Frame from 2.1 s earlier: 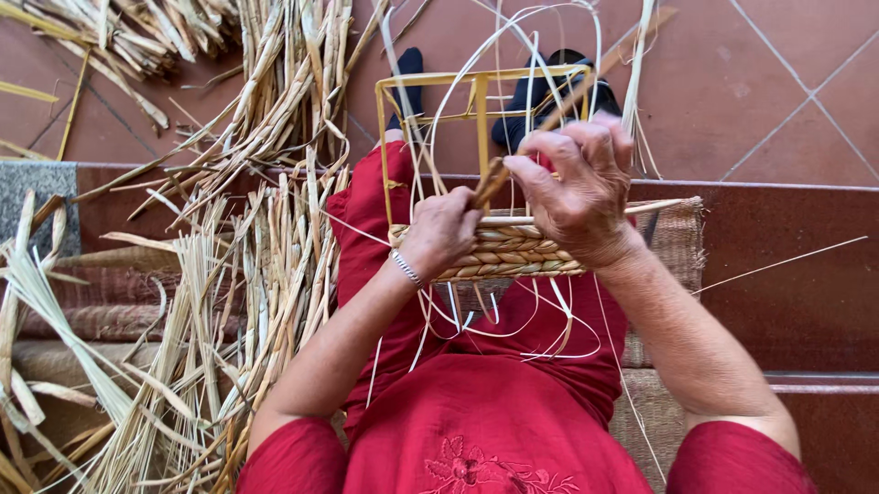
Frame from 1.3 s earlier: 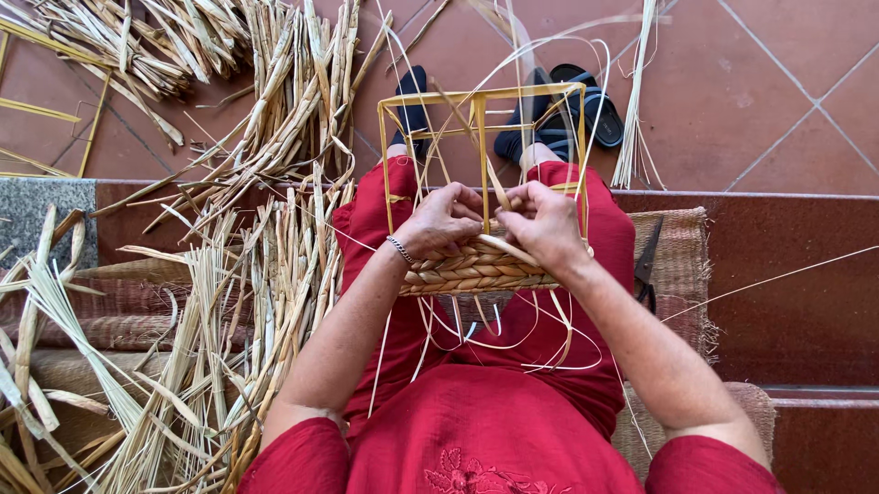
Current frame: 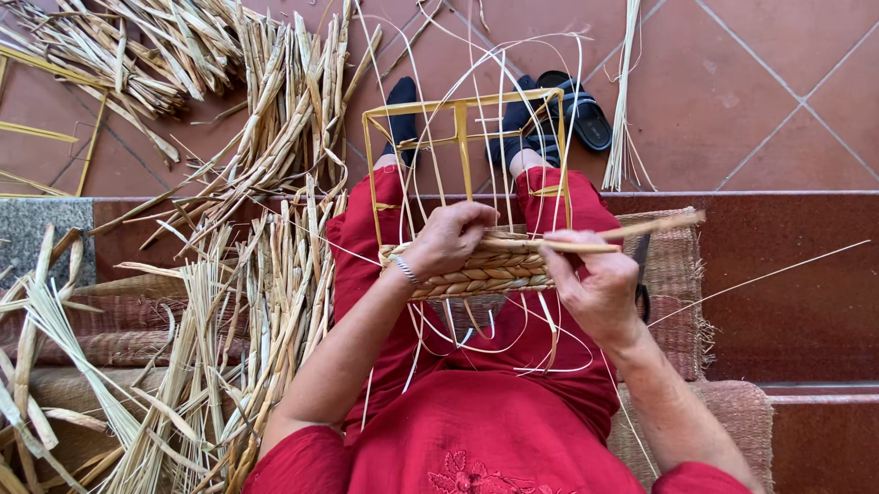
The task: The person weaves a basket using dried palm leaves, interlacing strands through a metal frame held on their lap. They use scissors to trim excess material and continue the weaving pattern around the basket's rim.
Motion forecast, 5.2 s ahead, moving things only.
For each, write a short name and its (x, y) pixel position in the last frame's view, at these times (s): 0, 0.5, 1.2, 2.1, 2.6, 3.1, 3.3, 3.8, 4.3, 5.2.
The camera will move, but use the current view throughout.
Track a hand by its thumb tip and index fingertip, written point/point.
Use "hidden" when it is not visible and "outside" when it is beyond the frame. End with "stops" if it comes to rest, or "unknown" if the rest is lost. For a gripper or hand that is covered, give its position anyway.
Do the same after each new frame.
partly woven basket on yellow metal frame: (470, 202) (472, 197) (467, 201) (466, 202) (471, 201) (477, 198) (486, 185) (497, 176) (498, 173) (468, 200)
left hand: (486, 228)/(494, 215) (509, 240)/(494, 233) (488, 233)/(480, 225) (488, 238)/(490, 226) (497, 229)/(495, 201) (252, 246)/(244, 237) (169, 290)/(151, 292) (288, 266)/(270, 274) (233, 255)/(236, 263) (397, 283)/(392, 273)
right hand: (544, 246)/(546, 233) (540, 194)/(551, 199) (523, 243)/(551, 249) (573, 258)/(582, 245) (560, 249)/(577, 254) (571, 239)/(576, 247) (579, 226)/(584, 234) (582, 212)/(589, 221) (583, 212)/(590, 217) (644, 173)/(619, 174)

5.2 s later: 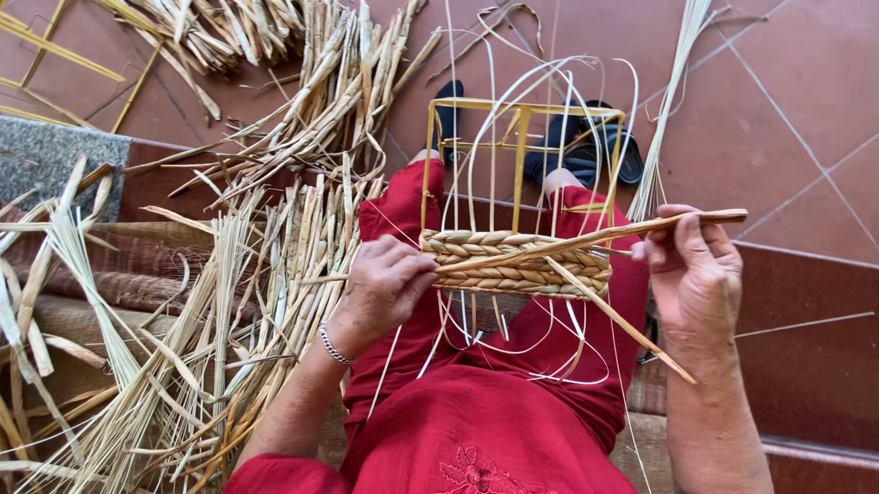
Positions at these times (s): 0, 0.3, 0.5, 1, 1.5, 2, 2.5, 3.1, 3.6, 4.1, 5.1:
dried palm leaf strand: (549, 248) (571, 247) (611, 255) (617, 287) (636, 263) (615, 271) (615, 286) (618, 292) (623, 298) (632, 256) (615, 278)
left hand: (438, 275)/(435, 264) (437, 247)/(452, 231) (485, 269)/(504, 254) (577, 359)/(573, 340) (523, 244)/(517, 224) (516, 276)/(511, 274) (521, 240)/(517, 227) (514, 268)/(531, 249) (528, 248)/(517, 221) (544, 260)/(540, 251) (542, 251)/(543, 243)
right hand: (693, 214)/(669, 210) (715, 244)/(710, 234) (758, 241)/(763, 237) (580, 350)/(579, 299) (592, 255)/(596, 249) (529, 260)/(542, 259) (550, 272)/(556, 259) (571, 254)/(567, 245) (552, 248)/(548, 229) (570, 257)/(588, 250) (591, 285)/(596, 276)

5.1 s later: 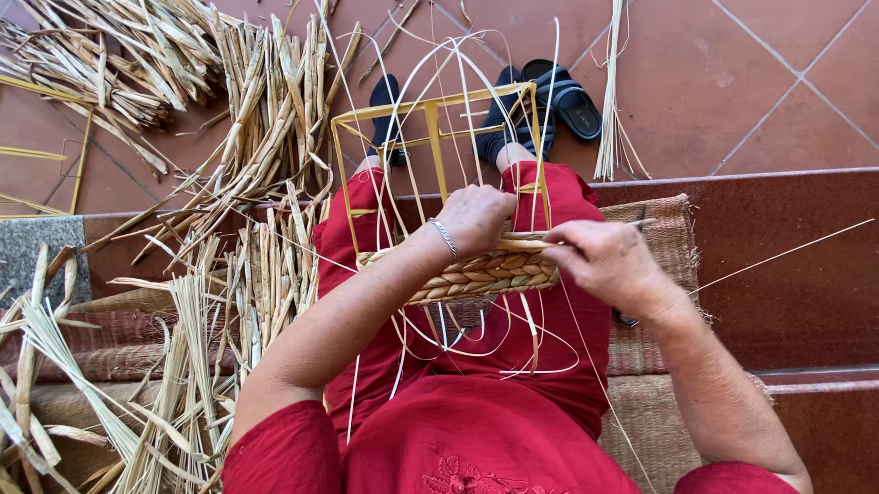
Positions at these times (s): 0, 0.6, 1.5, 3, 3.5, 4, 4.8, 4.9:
dried palm leaf strand: (577, 237) (614, 196) (607, 226) (562, 241) (582, 268) (566, 240) (652, 184) (606, 153)
left hand: (500, 225)/(500, 217) (506, 248)/(507, 242) (498, 221)/(507, 208) (510, 230)/(531, 212) (541, 228)/(528, 226) (523, 233)/(509, 232) (534, 252)/(524, 241) (529, 237)/(522, 237)
right hand: (548, 252)/(554, 241) (551, 211)/(559, 209) (601, 231)/(630, 233) (565, 238)/(569, 224) (556, 228)/(561, 222) (547, 242)/(573, 237) (592, 203)/(590, 204) (588, 196)/(587, 194)

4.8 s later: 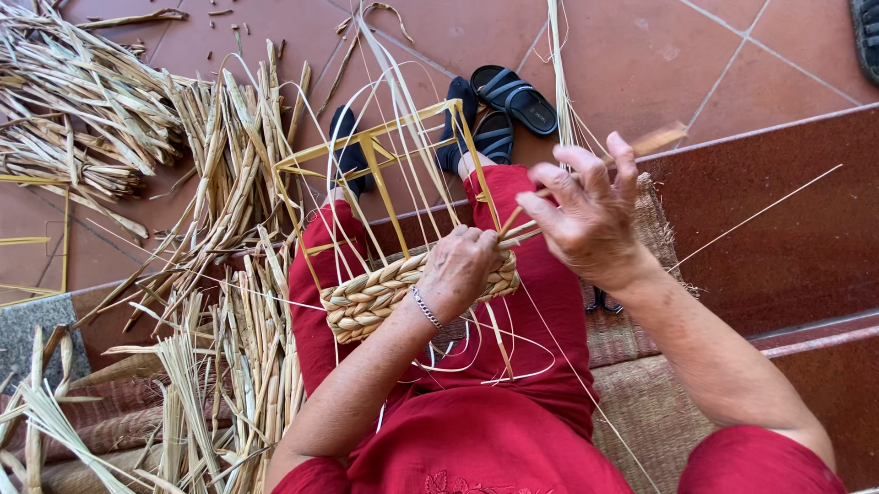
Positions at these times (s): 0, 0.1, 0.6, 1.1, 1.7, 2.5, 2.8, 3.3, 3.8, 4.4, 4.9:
dried palm leaf strand: (591, 170) (541, 147) (481, 152) (472, 147) (477, 196) (573, 188) (579, 161) (596, 174) (584, 166) (528, 204) (528, 205)
dried palm leaf strand: hidden hidden hidden hidden hidden hidden hidden hidden (197, 342) (495, 301) (567, 248)
left hand: (498, 254)/(486, 245) (491, 239)/(484, 241) (486, 227)/(470, 209) (489, 223)/(486, 218) (479, 241)/(482, 222) (303, 299)/(304, 285) (237, 313)/(237, 304) (272, 352)/(262, 353) (175, 363)/(186, 361) (488, 348)/(491, 320) (486, 236)/(480, 224)
right hand: (531, 199)/(528, 201) (525, 193)/(523, 192) (510, 208)/(514, 220) (509, 215)/(504, 203) (524, 210)/(518, 205) (589, 165)/(574, 173) (572, 181)/(558, 166) (529, 207)/(520, 207) (546, 197)/(547, 182) (523, 247)/(491, 240) unknown

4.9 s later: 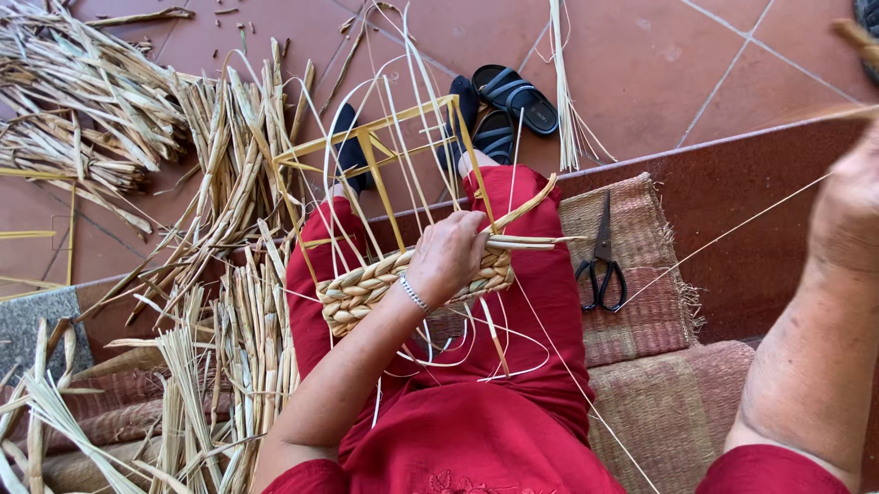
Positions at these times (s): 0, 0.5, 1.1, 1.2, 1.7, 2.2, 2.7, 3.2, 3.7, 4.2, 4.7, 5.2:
partly woven basket on yellow metal frame: (393, 217) (391, 220) (392, 218) (391, 220) (394, 217) (393, 217) (394, 218) (394, 220) (396, 221) (424, 195) (426, 186) (418, 206)
dried palm leaf strand: (526, 206) (533, 213) (542, 200) (564, 186) (471, 277) (444, 270) (503, 316) (487, 303) (507, 309) (553, 262) (560, 246) (538, 272)
dried palm leaf strand: (564, 249) (628, 204) (562, 187) (577, 178) (512, 301) (505, 299) (529, 323) (519, 318) (531, 319) hidden hidden hidden
left hand: (483, 235)/(478, 224) (482, 231)/(481, 213) (483, 232)/(478, 222) (484, 230)/(477, 210) (480, 239)/(487, 230) (465, 249)/(477, 238) (470, 268)/(489, 234) (488, 213)/(468, 182) (461, 236)/(454, 222) (207, 284)/(204, 281) (239, 300)/(239, 299) (173, 310)/(173, 293)

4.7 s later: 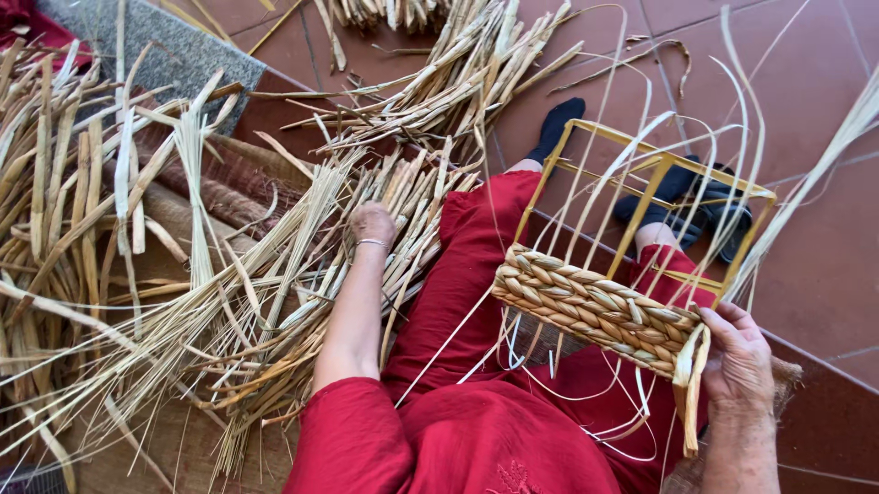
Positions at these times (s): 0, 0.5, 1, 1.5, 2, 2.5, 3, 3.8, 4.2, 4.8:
partly woven basket on yellow metal frame: (625, 250) (608, 261) (603, 262) (598, 263) (607, 265) (597, 259) (604, 264) stops
dried palm leaf strand: (692, 388) (662, 395) (629, 397) (624, 402) (642, 295) (650, 269) (647, 268) hidden hidden hidden
dried palm leaf strand: hidden hidden (642, 431) (650, 440) (672, 419) (563, 176) (572, 176) (515, 216) (511, 208) (509, 200)
dried palm leaf strand: hidden (436, 190) (495, 292) (503, 288) (497, 289) (452, 317) (425, 358) (504, 343) (504, 259) (540, 224)
left hand: (387, 204)/(386, 202) (421, 209)/(436, 199) (659, 315)/(677, 302) (662, 329)/(667, 315) (661, 298)/(658, 302) (657, 307)/(645, 298) (635, 323)/(646, 338) (587, 356)/(620, 310) (523, 263)/(521, 252) (609, 333)/(639, 325)
right hand: (706, 305)/(718, 293) (695, 315)/(719, 304) (698, 326)/(701, 317) (681, 331)/(684, 319) (678, 338)/(674, 318) (677, 336)/(679, 320) (674, 325)/(680, 314) (689, 326)/(735, 306) (658, 341)/(664, 315) (661, 328)/(670, 315)

